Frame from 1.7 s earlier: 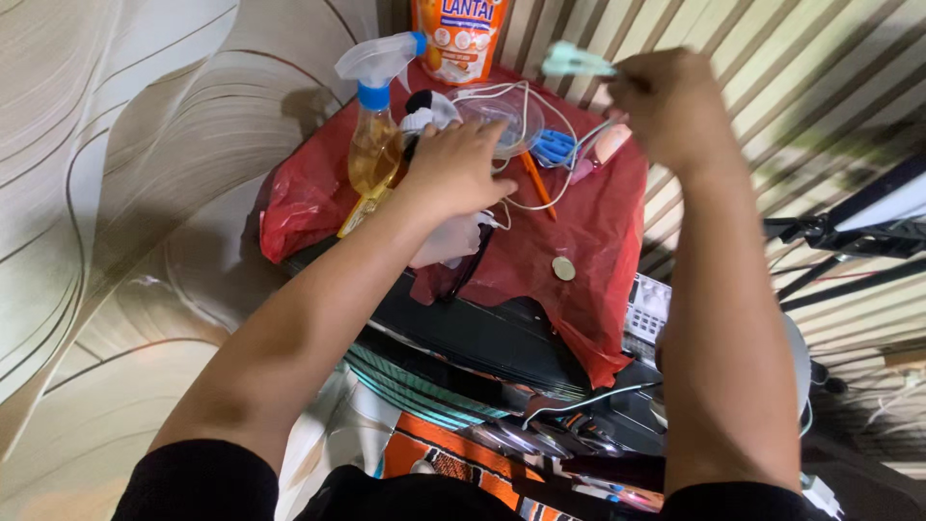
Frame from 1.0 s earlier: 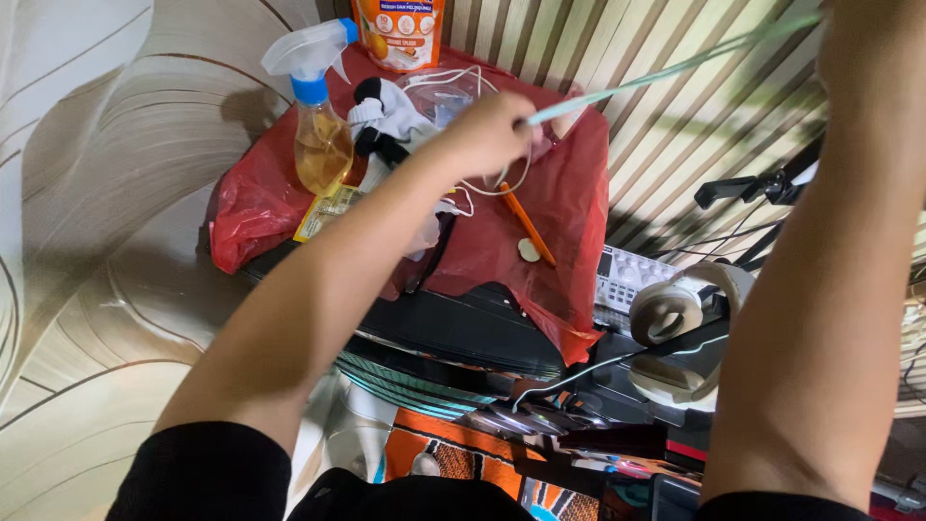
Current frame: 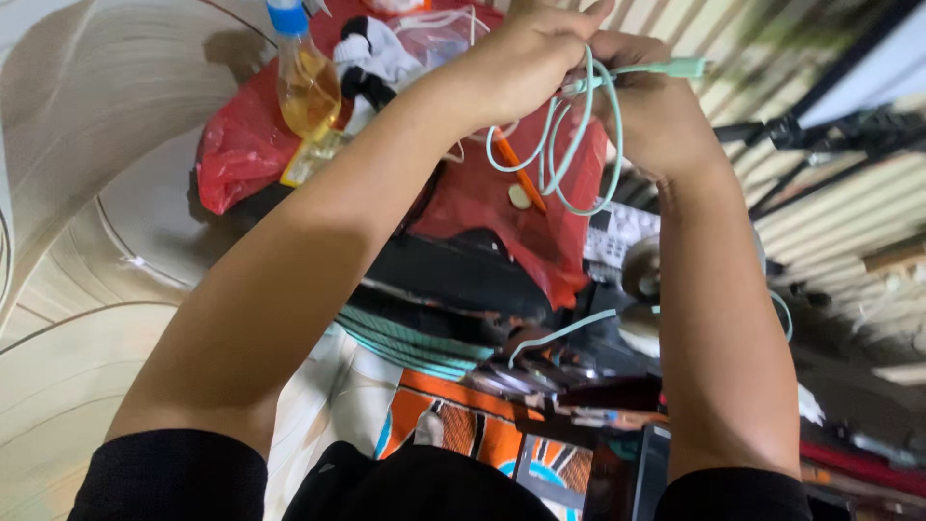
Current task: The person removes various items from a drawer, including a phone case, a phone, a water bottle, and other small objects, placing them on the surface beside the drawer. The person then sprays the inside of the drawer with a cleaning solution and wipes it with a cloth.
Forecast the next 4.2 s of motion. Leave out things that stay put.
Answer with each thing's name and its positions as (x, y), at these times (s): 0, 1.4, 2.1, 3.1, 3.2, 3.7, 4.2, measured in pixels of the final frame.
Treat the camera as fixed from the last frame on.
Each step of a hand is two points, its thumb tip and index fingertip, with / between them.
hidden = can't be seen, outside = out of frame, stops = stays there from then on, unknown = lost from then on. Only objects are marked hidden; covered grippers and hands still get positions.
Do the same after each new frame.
coiled mint green cable: (582, 130) outside outside outside stops
left hand: (575, 52)/(616, 28) outside outside outside outside outside/(591, 500) outside/(711, 489)
right hand: (566, 91)/(558, 68) outside outside outside outside outside outside

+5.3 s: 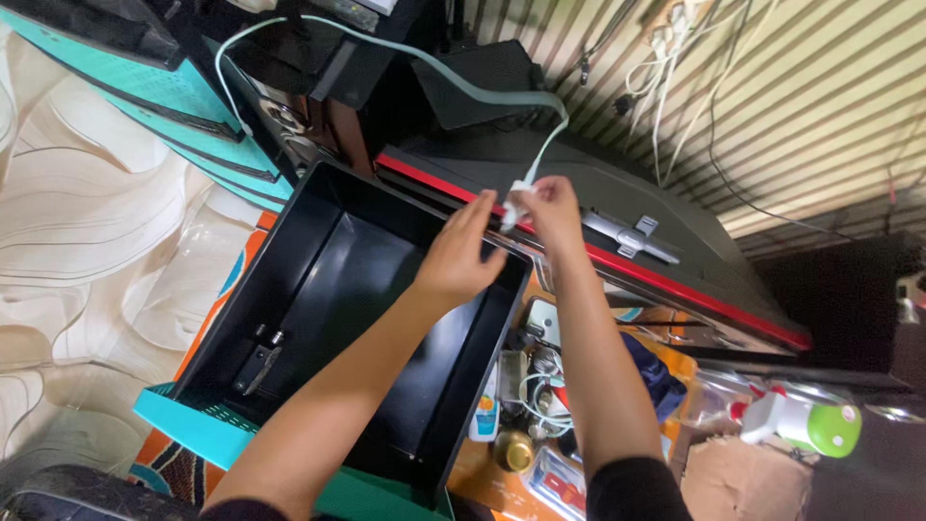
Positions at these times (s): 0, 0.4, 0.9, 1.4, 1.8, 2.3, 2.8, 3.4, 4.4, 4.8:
coiled mint green cable: (546, 401) (546, 401) (546, 401) (546, 401) (546, 401) (551, 357) (509, 358) (488, 400) outside outside
white charger plug: (517, 203) (510, 244) (397, 298) (397, 324) (397, 324) (392, 318) (388, 313) (484, 404) outside outside
long mint green cable: (412, 54) (410, 84) (456, 162) (446, 170) (439, 165) (404, 119) stops
left hand: (500, 250)/(485, 191) (519, 262)/(512, 216) (399, 307)/(397, 288) (507, 306)/(525, 274) (551, 300)/(554, 300) (445, 278)/(452, 247) (397, 334)/(384, 303) (486, 397)/(500, 376) outside outside
right hand: (519, 190)/(533, 184) (533, 230)/(520, 231) (576, 302)/(585, 296) (570, 326)/(568, 313) (555, 359)/(573, 327) (573, 352)/(577, 338) (540, 354)/(544, 343) (496, 409)/(498, 388) outside outside

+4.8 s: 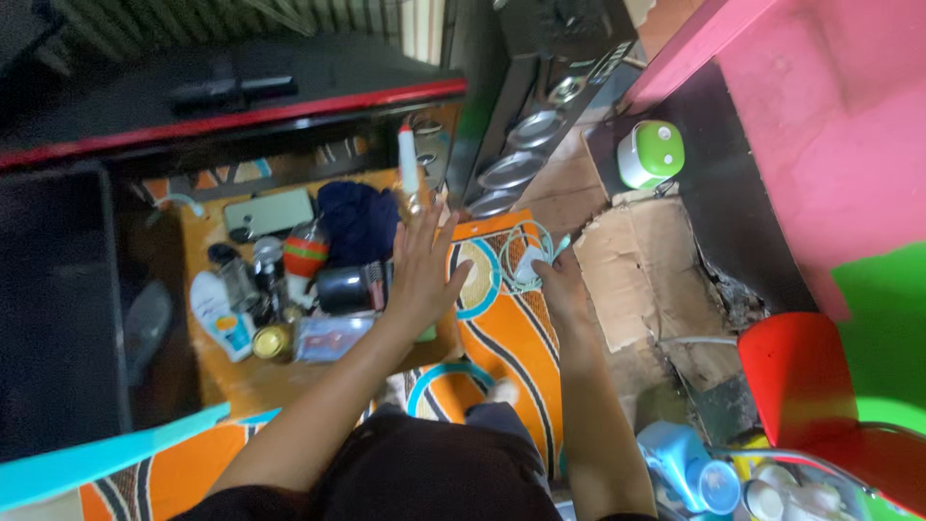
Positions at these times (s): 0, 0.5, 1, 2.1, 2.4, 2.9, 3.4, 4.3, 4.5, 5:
coiled mint green cable: (525, 253) (598, 213) (636, 202) hidden hidden hidden hidden hidden hidden hidden
white charger plug: (530, 263) (601, 223) (637, 211) hidden hidden hidden hidden hidden hidden hidden
left hand: (471, 264)/(454, 213) (553, 219)/(529, 181) (593, 163)/(574, 126) (583, 65)/(558, 50) (529, 160)/(501, 149) (315, 434)/(251, 448) outside outside outside outside
right hand: (534, 263)/(542, 241) (605, 222)/(603, 219) (642, 207)/(642, 210) outside outside (393, 304)/(368, 259) (176, 378)/(141, 315) outside (13, 299)/(28, 234) outside

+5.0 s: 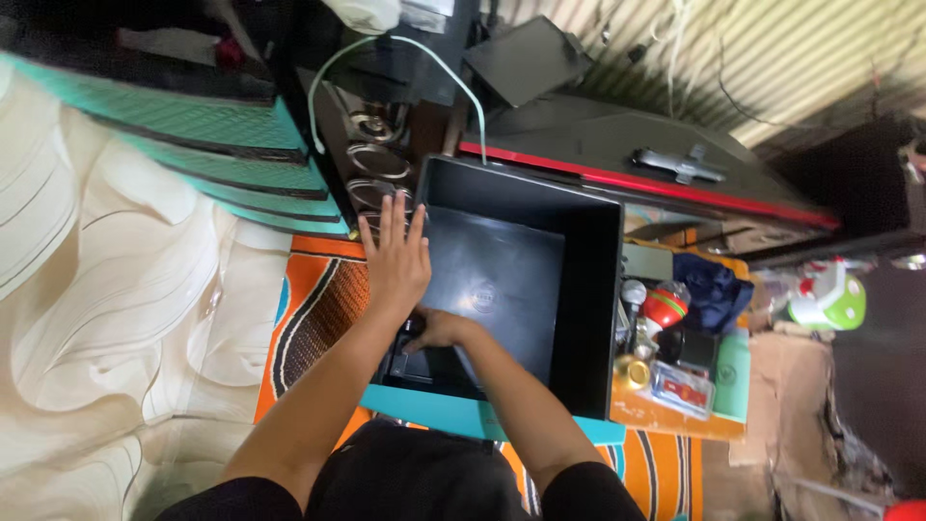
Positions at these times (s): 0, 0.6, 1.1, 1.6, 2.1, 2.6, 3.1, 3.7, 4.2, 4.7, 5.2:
small black clamp gadget with metal tip: (408, 336) (421, 312) (413, 340) (441, 341) (465, 341) (739, 343) (709, 395) (824, 355) (717, 336) (701, 366) (694, 418)
left hand: (426, 240)/(419, 204) (428, 239)/(422, 206) (443, 236)/(435, 200) (438, 319)/(429, 315) (459, 306)/(452, 300) (678, 326)/(675, 292) (660, 354)/(659, 358) (733, 333)/(712, 305) (630, 312)/(642, 321) (648, 383)/(650, 336) (628, 363)/(642, 356)
right hand: (405, 351)/(403, 310) (417, 312)/(425, 287) (502, 305)/(522, 271) (625, 330)/(668, 304) (652, 325)/(681, 290) (654, 340)/(695, 298) (669, 377)/(724, 342) (775, 383)/(765, 326) (662, 371)/(682, 324) (644, 354)/(652, 323) (640, 409)/(714, 365)

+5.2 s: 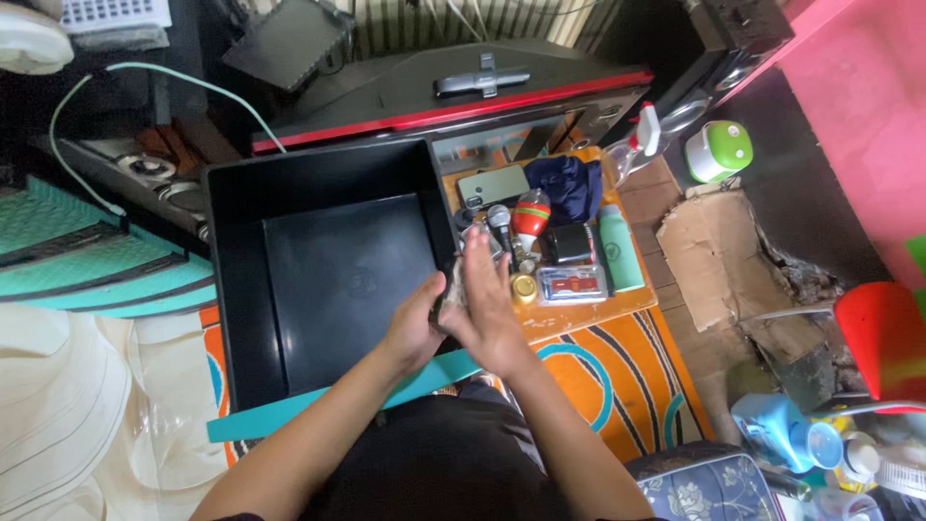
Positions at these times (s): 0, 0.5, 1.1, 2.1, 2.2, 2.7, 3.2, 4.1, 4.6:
small black clamp gadget with metal tip: (449, 294) (484, 264) (533, 253) (496, 273) (492, 271) (502, 257) (485, 258) (480, 253) (480, 252)
left hand: (439, 275)/(461, 263) (492, 264)/(490, 245) (555, 255)/(525, 221) (508, 265)/(487, 239) (503, 260)/(494, 237) (509, 248)/(497, 227) (432, 234)/(434, 223) (330, 276)/(330, 265) (327, 264)/(326, 252)
right hand: (441, 310)/(478, 238) (499, 304)/(509, 234) (538, 264)/(542, 235) (501, 287)/(505, 235) (495, 299)/(505, 231) (499, 291)/(524, 225) (483, 264)/(494, 253) (484, 254)/(494, 237) (482, 260)/(496, 237)

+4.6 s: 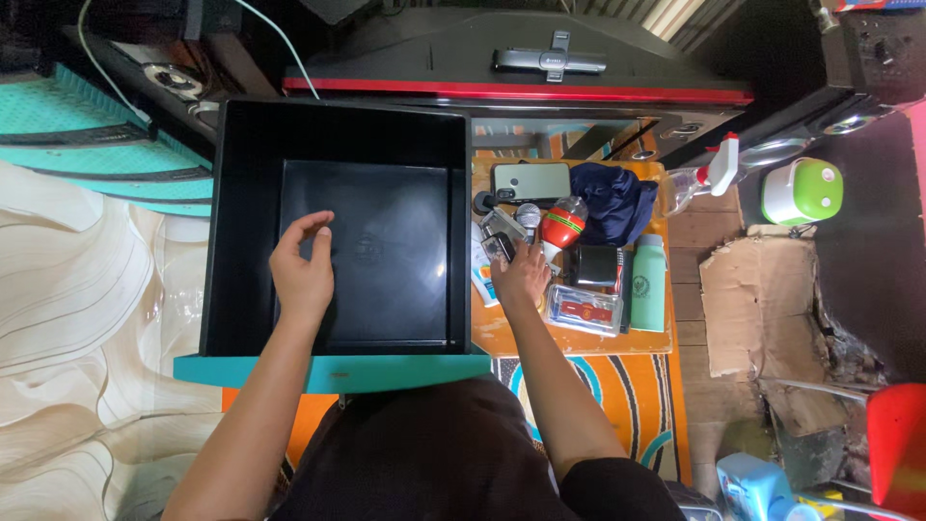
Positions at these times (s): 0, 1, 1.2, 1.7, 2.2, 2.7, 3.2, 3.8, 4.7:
black drawer with teal front: (342, 239) (349, 221) (348, 202) (356, 186) stops
clear spray bottle with white and red trigger: (696, 179) (696, 179) (696, 179) (696, 179) (696, 179) (696, 179) (696, 179) (702, 192) (725, 221)
left hand: (326, 229)/(330, 216) (229, 238)/(216, 230) (223, 222)/(212, 216) (229, 204)/(217, 196) (234, 212)/(206, 183) (246, 202)/(201, 156) (375, 228)/(331, 173) (542, 220)/(513, 175) (435, 222)/(390, 181)
right hand: (496, 262)/(519, 242) (472, 258)/(486, 236) (472, 244)/(486, 225) (473, 231)/(490, 210) (473, 225)/(494, 202) (436, 240)/(480, 190) (536, 237)/(597, 205) (679, 201)/(723, 192) (724, 185)/(748, 169)

